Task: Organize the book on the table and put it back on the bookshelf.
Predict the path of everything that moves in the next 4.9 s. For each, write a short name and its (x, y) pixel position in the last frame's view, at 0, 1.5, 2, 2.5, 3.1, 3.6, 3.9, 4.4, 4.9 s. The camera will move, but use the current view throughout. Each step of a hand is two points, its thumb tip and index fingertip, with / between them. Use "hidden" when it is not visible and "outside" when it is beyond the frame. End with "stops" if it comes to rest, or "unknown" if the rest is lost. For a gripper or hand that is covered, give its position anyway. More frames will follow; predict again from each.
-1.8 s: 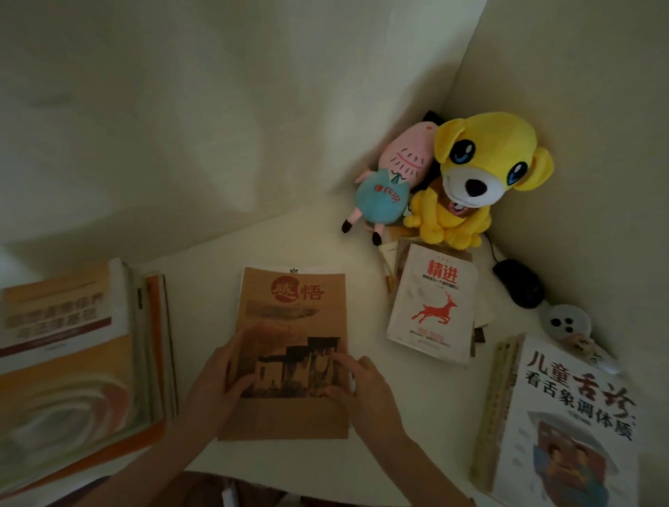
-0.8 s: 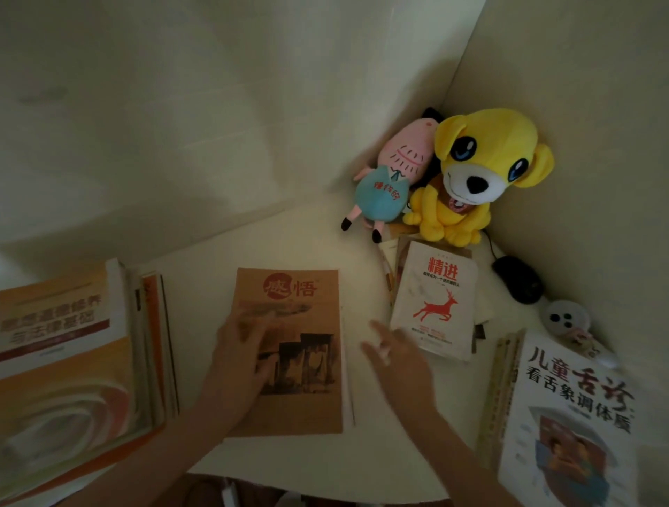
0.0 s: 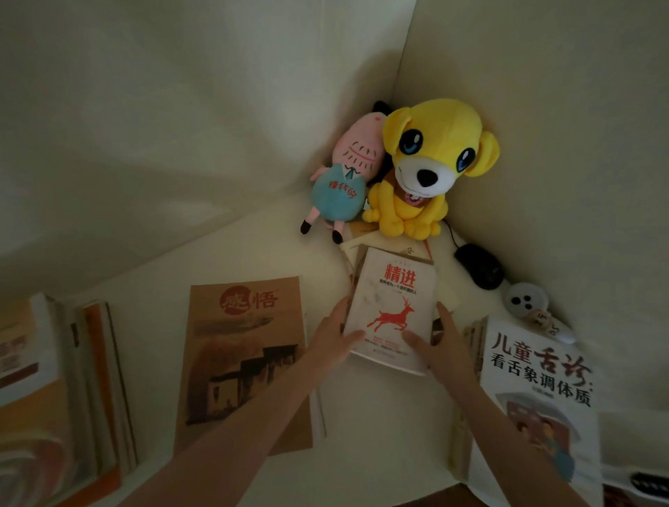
white book with red deer: (392, 309) (271, 337) (241, 389) (168, 361) (3, 421) outside outside outside outside
brown book with portrait cover: hidden (336, 304) (282, 308) (223, 312) (61, 366) (16, 389) (24, 386) (18, 426) hidden
left hand: (367, 334)/(357, 298) (247, 367)/(225, 321) (215, 416)/(206, 372) (126, 405)/(107, 358) outside outside outside outside (322, 327)/(316, 281)
right hand: (402, 330)/(427, 303) (308, 367)/(296, 343) (280, 411)/(265, 383) (207, 389)/(184, 356) (49, 434)/(27, 388) (4, 460)/outside (7, 453)/outside (44, 403)/(24, 367) (397, 291)/(421, 265)

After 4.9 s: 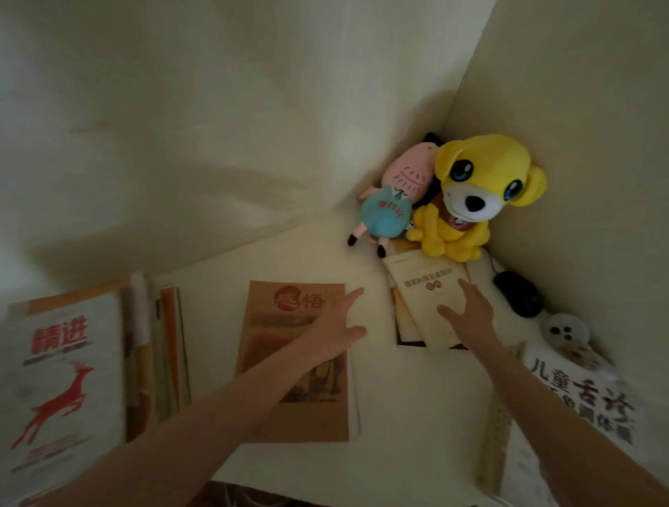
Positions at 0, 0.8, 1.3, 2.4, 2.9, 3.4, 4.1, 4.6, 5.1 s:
cream paperback book: (437, 296) (430, 305) (420, 345) (128, 389) (81, 387) (90, 371) (132, 348) (163, 312) (136, 331)
yellow and white textbook: (406, 319) (399, 306) (408, 284) (72, 266) outside outside outside outside outside
orange and black book: (413, 342) (469, 348) (458, 407) outside outside stops
left hand: (367, 327)/(364, 287) (419, 330)/(391, 312) (402, 348)/(389, 326) (31, 441)/(12, 373) outside outside outside outside outside
right hand: (435, 307)/(459, 284) (447, 317)/(474, 305) (441, 364)/(461, 351) (186, 402)/(202, 343) (113, 401)/(128, 368) (113, 390)/(141, 354) (157, 361)/(174, 318) (180, 328)/(204, 292) (165, 352)/(181, 312)

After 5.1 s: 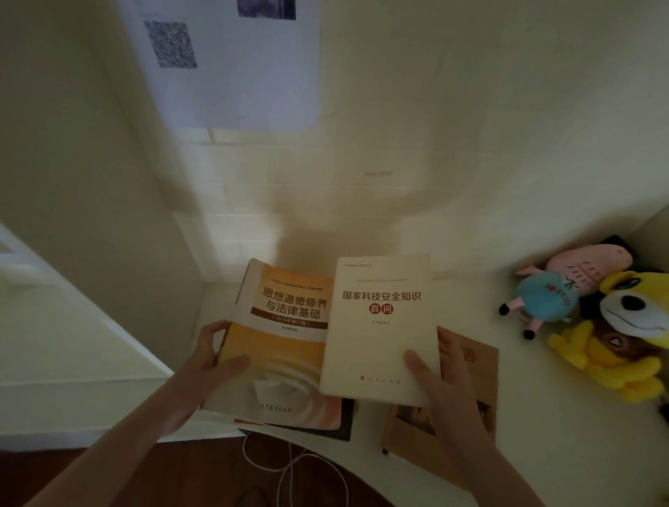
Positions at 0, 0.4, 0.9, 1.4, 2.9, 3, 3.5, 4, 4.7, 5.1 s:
cream paperback book: (380, 328) (366, 343) (382, 348) (455, 305) (391, 341) (401, 341) (487, 318) (495, 338) (344, 336) (296, 347)
yellow and white textbook: (277, 345) (273, 347) (280, 345) (365, 359) (411, 358) stops
orange and black book: (332, 426) (332, 426) (332, 426) (332, 426) (272, 341) (275, 335) (445, 429) (457, 442) (461, 421) (461, 421)
left hand: (264, 364)/(240, 324) (272, 373)/(245, 324) (263, 382)/(246, 325) (356, 364)/(337, 316) (234, 342)/(225, 323) (238, 339)/(229, 319) (406, 411)/(396, 391) (401, 420)/(402, 401) (290, 335)/(277, 292) (264, 373)/(259, 325)
right hand: (406, 353)/(424, 328) (389, 370)/(411, 340) (406, 376)/(427, 347) (484, 344)/(502, 315) (417, 373)/(435, 343) (427, 372)/(445, 344) (515, 359)/(535, 329) (523, 374)/(538, 348) (367, 360)/(385, 332) (318, 367)/(328, 340)

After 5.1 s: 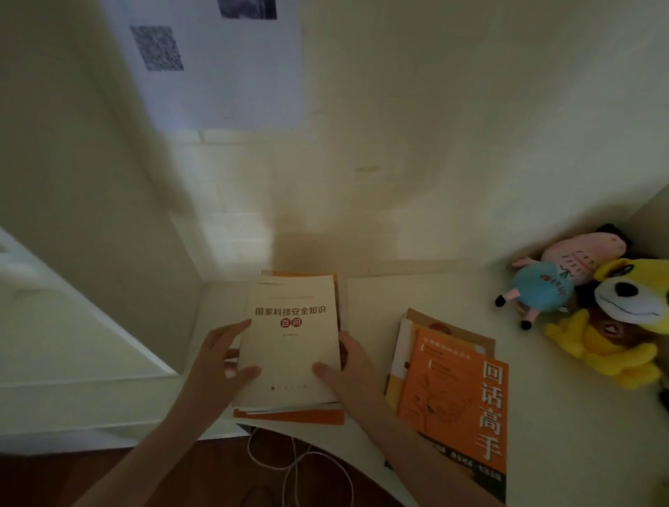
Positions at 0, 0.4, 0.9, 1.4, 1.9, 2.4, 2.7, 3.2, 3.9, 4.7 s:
brown book with portrait cover: hidden hidden hidden (304, 344) (289, 347) (300, 353) hidden hidden hidden hidden
cream paperback book: (291, 341) (290, 341) (311, 349) (445, 358) (449, 373) (384, 357) (360, 373) (456, 381) (556, 450) (568, 450)
left hand: (260, 367)/(254, 320) (260, 367)/(245, 323) (301, 369)/(284, 325) (408, 358)/(410, 331) (273, 360)/(258, 338) (287, 336)/(288, 326) (330, 363)/(321, 344) (420, 367)/(409, 342) (469, 419)/(445, 378) (415, 395)/(407, 384)
right hand: (312, 360)/(322, 333) (316, 366)/(325, 337) (335, 368)/(351, 347) (468, 388)/(473, 342) (476, 403)/(489, 358) (408, 389)/(430, 340) (380, 401)/(403, 352) (471, 404)/(505, 362) (579, 472)/(604, 436) (509, 440)/(527, 412)

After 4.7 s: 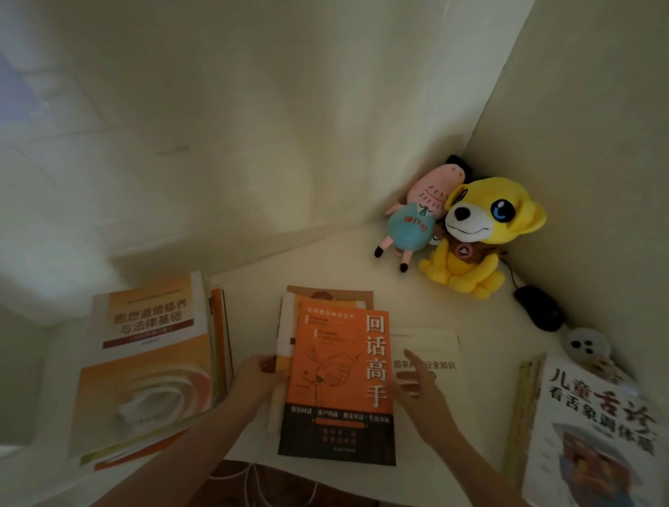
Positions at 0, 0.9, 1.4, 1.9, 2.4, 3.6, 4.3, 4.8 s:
yellow and white textbook: (282, 355) (208, 338) (149, 361) (151, 362) (150, 364) (152, 368) stops
orange and black book: (339, 378) (355, 381) (348, 384) (350, 382) (355, 380) (343, 377) (353, 377) (337, 360)
left hand: (294, 373)/(287, 365) (151, 367)/(148, 312) (87, 391)/(82, 352) (105, 396)/(102, 367) (121, 390)/(111, 372) (103, 365)/(123, 376) (124, 348)/(135, 352) (121, 353)/(135, 355)
right hand: (384, 383)/(400, 351) (383, 388)/(413, 342) (371, 396)/(391, 359) (369, 397)/(396, 363) (380, 379)/(402, 356) (176, 374)/(197, 355) (351, 347)/(386, 326) (361, 343)/(379, 322)

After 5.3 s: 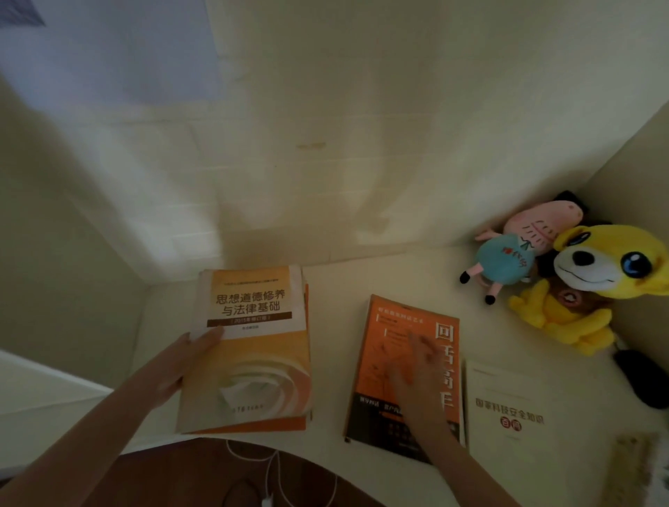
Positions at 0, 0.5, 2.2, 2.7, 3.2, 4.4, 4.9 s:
yellow and white textbook: (248, 349) (249, 349) (255, 354) (269, 347) (285, 339) (590, 421) (571, 440)
stack of yellow-covered textbooks: hidden hidden (254, 362) (269, 353) (286, 344) (612, 431) (581, 445)
left hand: (226, 330)/(235, 331) (218, 331)/(229, 335) (221, 313)/(233, 325) unknown
right hand: (382, 359)/(407, 329) (267, 352)/(293, 322) unknown

